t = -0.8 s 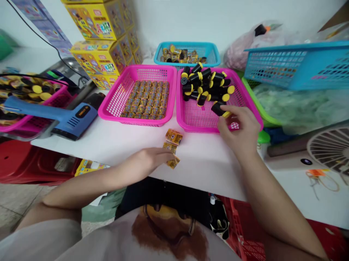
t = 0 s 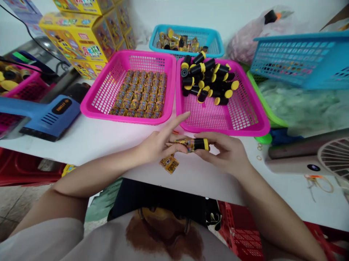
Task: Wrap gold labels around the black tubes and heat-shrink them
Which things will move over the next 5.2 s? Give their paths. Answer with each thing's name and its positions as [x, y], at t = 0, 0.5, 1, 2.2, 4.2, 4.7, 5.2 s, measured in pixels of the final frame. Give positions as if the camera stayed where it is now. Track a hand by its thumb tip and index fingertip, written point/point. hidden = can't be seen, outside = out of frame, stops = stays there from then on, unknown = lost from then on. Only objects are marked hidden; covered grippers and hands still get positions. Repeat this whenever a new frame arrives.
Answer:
black tube with yellow cap: [197, 144] [189, 145] [181, 150] [177, 156] hidden hidden [208, 114]
gold label sleeve: [184, 144] [183, 144] [178, 149] hidden hidden hidden hidden
left hand: [189, 151]/[189, 112] [196, 156]/[183, 108] [196, 165]/[195, 125] [197, 173]/[197, 132] unknown
right hand: [195, 151]/[192, 136] [193, 153]/[190, 144] [177, 161]/[179, 148] [186, 169]/[178, 161] unknown

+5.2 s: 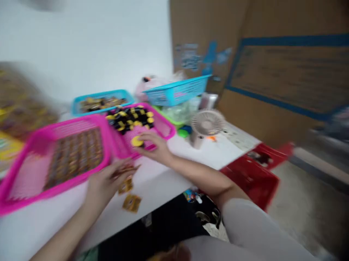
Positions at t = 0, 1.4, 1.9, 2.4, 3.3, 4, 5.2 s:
black tube with yellow cap: [137, 141] hidden [128, 165] [129, 168] [130, 172] [125, 166] [99, 161]
gold label sleeve: hidden hidden [122, 174] hidden hidden [122, 170] [99, 161]

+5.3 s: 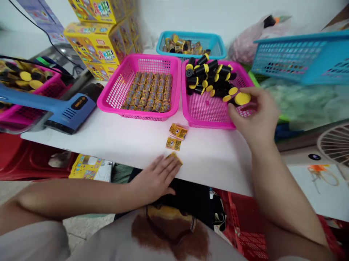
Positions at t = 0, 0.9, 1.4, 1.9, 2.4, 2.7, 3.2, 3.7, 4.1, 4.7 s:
black tube with yellow cap: [240, 99] [215, 117] [213, 120] [201, 126] [192, 129] [193, 134] [186, 136] [181, 133] [155, 97] [158, 107]
black tube with yellow cap: hidden hidden hidden hidden hidden hidden hidden hidden [221, 94] [221, 104]
gold label sleeve: [174, 158] [192, 129] [191, 130] [186, 129] [183, 131] [190, 138] [186, 142] [179, 137] [153, 99] [158, 107]
left hand: [174, 181]/[179, 163] [193, 130]/[194, 104] [190, 134]/[189, 98] [193, 136]/[186, 98] [195, 139]/[184, 102] [192, 138]/[183, 100] [200, 143]/[196, 114] [193, 140]/[185, 113] [166, 106]/[161, 98] [153, 105]/[151, 103]
right hand: [229, 107]/[235, 92] [219, 119]/[221, 109] [218, 118]/[216, 110] [203, 131]/[207, 117] [192, 134]/[200, 123] [204, 134]/[199, 128] [184, 144]/[184, 127] [181, 141]/[179, 137] [205, 104]/[212, 87] [213, 115]/[214, 109]

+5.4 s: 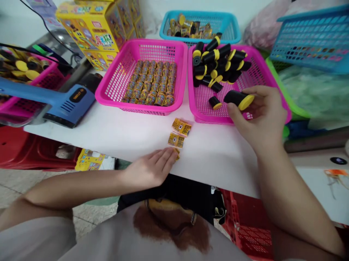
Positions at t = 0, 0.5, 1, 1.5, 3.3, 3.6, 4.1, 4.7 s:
black tube with yellow cap: [239, 100] [234, 106] [212, 126] [211, 125] [187, 135] [167, 106] [151, 100] [149, 99]
black tube with yellow cap: [215, 103] [215, 103] [215, 103] [215, 103] [215, 103] [215, 103] [220, 93] [218, 102]
gold label sleeve: [176, 153] [196, 131] [192, 131] [191, 130] [183, 138] [163, 109] [151, 100] [149, 99]
gold label sleeve: [176, 140] [176, 140] [176, 140] [176, 140] [176, 140] [176, 140] [176, 140] [173, 153]
left hand: [165, 163]/[174, 155] [202, 133]/[189, 139] [196, 129]/[194, 135] [190, 130]/[201, 121] unknown
right hand: [227, 108]/[242, 94] [227, 115]/[237, 95] [213, 130]/[210, 117] [213, 131]/[209, 115] [188, 147]/[183, 142] [203, 113]/[212, 86] [216, 99]/[218, 91] [215, 108]/[219, 98]

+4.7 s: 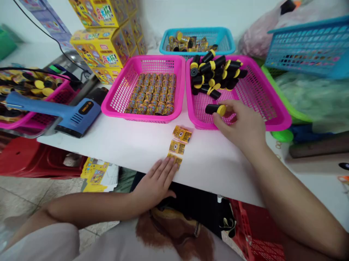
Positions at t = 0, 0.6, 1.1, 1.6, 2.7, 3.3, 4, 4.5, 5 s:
black tube with yellow cap: [216, 109] [216, 108] [210, 129] [198, 131] [185, 129] [182, 143] [175, 124] [144, 108] [142, 109]
gold label sleeve: [174, 160] [191, 117] [192, 137] [182, 131] [179, 130] [178, 146] [171, 127] [144, 108] [142, 109]
left hand: [175, 189]/[176, 167] [201, 123]/[200, 111] [198, 142]/[199, 106] [197, 143]/[180, 91] [196, 141]/[180, 101] [200, 159]/[196, 130] [180, 131]/[174, 122] [140, 111]/[136, 109] [182, 175]/[182, 149]
right hand: [214, 116]/[217, 106] [217, 116]/[218, 101] [215, 132]/[208, 118] [204, 137]/[200, 123] [184, 143]/[191, 134] [180, 156]/[176, 149] [184, 135]/[183, 118] [210, 103]/[207, 96] unknown

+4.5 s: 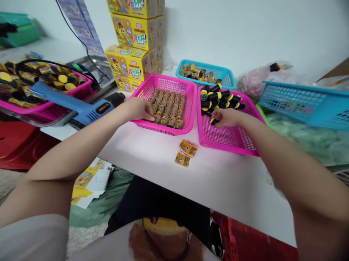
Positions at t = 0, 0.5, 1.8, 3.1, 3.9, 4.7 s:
black tube with yellow cap: [215, 120] hidden [227, 144] [207, 157] [194, 156] [197, 153]
gold label sleeve: [183, 159] [183, 158] [209, 150] [201, 157] [191, 158] [193, 155]
left hand: [153, 120]/[149, 117] [185, 187]/[187, 161] [204, 152]/[214, 132] [207, 163]/[198, 130] [207, 172]/[199, 148] [211, 171]/[202, 149]

